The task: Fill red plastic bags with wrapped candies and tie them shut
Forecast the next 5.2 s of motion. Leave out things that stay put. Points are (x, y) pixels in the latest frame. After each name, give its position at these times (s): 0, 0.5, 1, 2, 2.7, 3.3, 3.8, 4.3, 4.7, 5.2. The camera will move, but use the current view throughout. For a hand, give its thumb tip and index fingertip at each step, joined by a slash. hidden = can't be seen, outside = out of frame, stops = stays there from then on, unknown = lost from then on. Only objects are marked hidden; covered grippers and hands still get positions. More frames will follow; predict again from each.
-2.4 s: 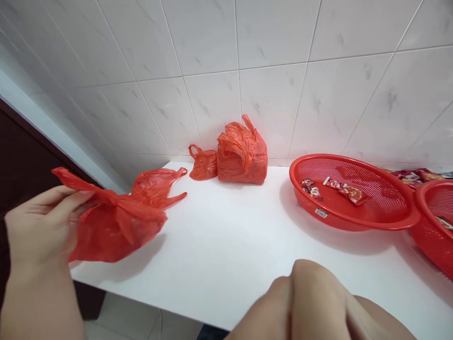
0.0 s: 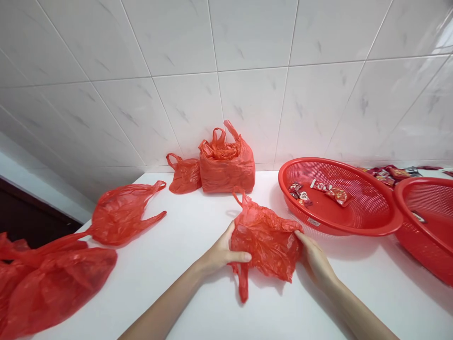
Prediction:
red plastic bag: (265, 244) (266, 250) (266, 247) (284, 297) (274, 268) (273, 274) (265, 262) (266, 261) (274, 263) (273, 260)
left hand: (252, 257)/(251, 218) (245, 266)/(255, 232) (232, 265)/(249, 261) (244, 281)/(252, 311) (251, 272)/(230, 290) (225, 268)/(225, 274) (227, 271)/(230, 274) (228, 269)/(229, 274) (254, 261)/(249, 269) (246, 264)/(239, 265)
right hand: (290, 230)/(283, 230) (292, 224)/(289, 230) (306, 219)/(300, 219) (281, 272)/(269, 286) (318, 283)/(284, 256) (326, 304)/(290, 285) (296, 277)/(295, 291) (303, 272)/(291, 256) (296, 260)/(290, 257) (304, 275)/(296, 256)

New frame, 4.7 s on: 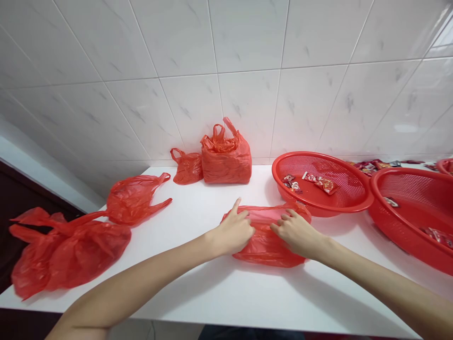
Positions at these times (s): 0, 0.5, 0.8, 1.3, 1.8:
left hand: (248, 235)/(243, 241) (241, 238)/(235, 240) (248, 236)/(240, 238) (243, 241)/(235, 235) (234, 234)/(232, 237)
right hand: (283, 234)/(279, 233) (290, 248)/(284, 233) (280, 242)/(280, 232) (276, 238)/(275, 228) (282, 241)/(276, 219)

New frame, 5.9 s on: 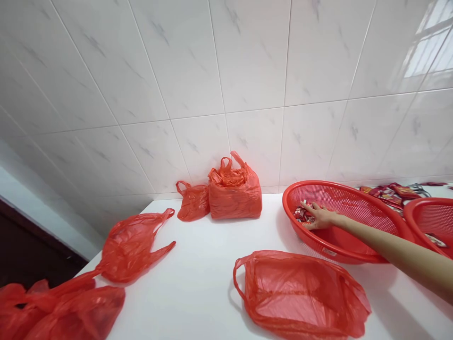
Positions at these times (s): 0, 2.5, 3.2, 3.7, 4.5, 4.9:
red plastic bag: (301, 295) (301, 295) (297, 300) (294, 298) (281, 285) (266, 277)
handful of wrapped candies: (309, 212) (337, 216) (297, 325) (293, 321) (293, 321) (272, 305)
right hand: (298, 228)/(299, 202) (318, 208)/(323, 210) (283, 280)/(284, 279) (289, 271)/(274, 262) (346, 284)/(325, 251) (315, 284)/(324, 276)

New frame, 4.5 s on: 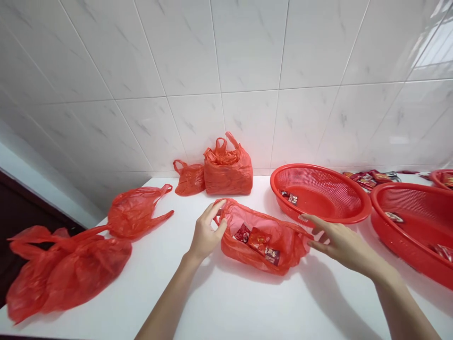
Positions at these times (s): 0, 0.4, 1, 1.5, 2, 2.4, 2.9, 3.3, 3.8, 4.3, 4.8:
red plastic bag: (260, 241) (249, 236) (246, 235) (244, 229) (244, 233) (267, 223) (265, 234) (257, 230) (268, 227) (263, 217) (264, 218)
handful of wrapped candies: (258, 243) (248, 241) (242, 239) hidden hidden hidden hidden hidden hidden hidden hidden
left hand: (223, 216)/(227, 200) (217, 213)/(222, 197) (206, 206)/(213, 194) (202, 182)/(208, 174) (264, 216)/(274, 213) (261, 193)/(274, 179) (275, 177)/(285, 165) (251, 174)/(252, 169) (276, 176)/(276, 169) (240, 168)/(238, 159) (234, 205)/(223, 171)
right hand: (309, 236)/(298, 216) (286, 238)/(294, 233) (291, 223)/(294, 216) (294, 205)/(295, 202) (287, 197)/(290, 198) (283, 194)/(286, 192) (267, 196)/(265, 184) (289, 194)/(282, 196) (277, 179)/(271, 172) (297, 188)/(284, 191) (292, 192)/(287, 194)

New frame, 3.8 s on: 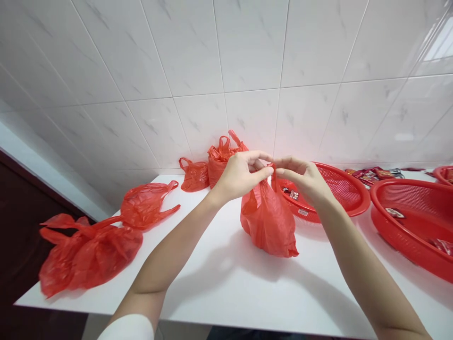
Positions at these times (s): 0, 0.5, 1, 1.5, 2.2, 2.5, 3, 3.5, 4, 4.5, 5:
red plastic bag: (268, 219) (263, 210) (264, 211) (271, 208) (268, 233) (266, 232) (261, 225) (256, 224) (251, 221) (248, 235) (240, 233)
left hand: (274, 170)/(275, 164) (241, 163)/(240, 155) (236, 198)/(226, 167) (240, 172)/(236, 175) (262, 187)/(262, 191) (265, 191)/(255, 198) (260, 184)/(262, 195) (247, 196)/(245, 195) (238, 193)/(236, 190) (245, 188)/(243, 190) (240, 213)/(243, 211)
right hand: (275, 172)/(270, 166) (294, 182)/(283, 185) (291, 186)/(286, 188) (298, 178)/(294, 187) (260, 203)/(268, 206) (268, 204)/(264, 205) (265, 198)/(263, 190) (272, 212)/(274, 217) (267, 199)/(271, 200) (243, 221)/(244, 213) (235, 218)/(234, 220)

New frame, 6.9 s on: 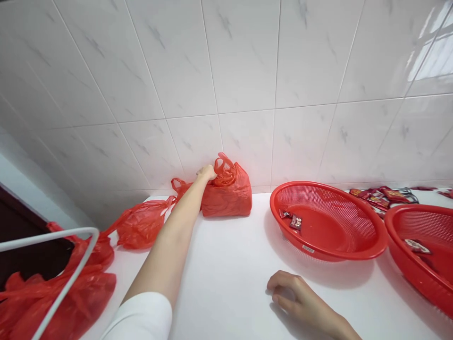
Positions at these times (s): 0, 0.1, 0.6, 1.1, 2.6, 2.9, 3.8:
crumpled red plastic bag: (222, 174) (222, 171) (202, 149) (270, 255) (265, 277) (259, 272) (247, 280)
small crumpled red plastic bag: hidden hidden (223, 171) (215, 243) (218, 228) stops
left hand: (221, 167)/(217, 168) (216, 163)/(214, 165) (184, 135)/(191, 144) (257, 228)/(259, 232) (237, 256)/(250, 259) (233, 246)/(244, 249) unknown
right hand: (283, 301)/(270, 298) (283, 302)/(270, 299) (277, 297)/(269, 298) (285, 268)/(275, 247) (287, 282)/(278, 290) (290, 259)/(279, 261) (275, 293)/(271, 280)

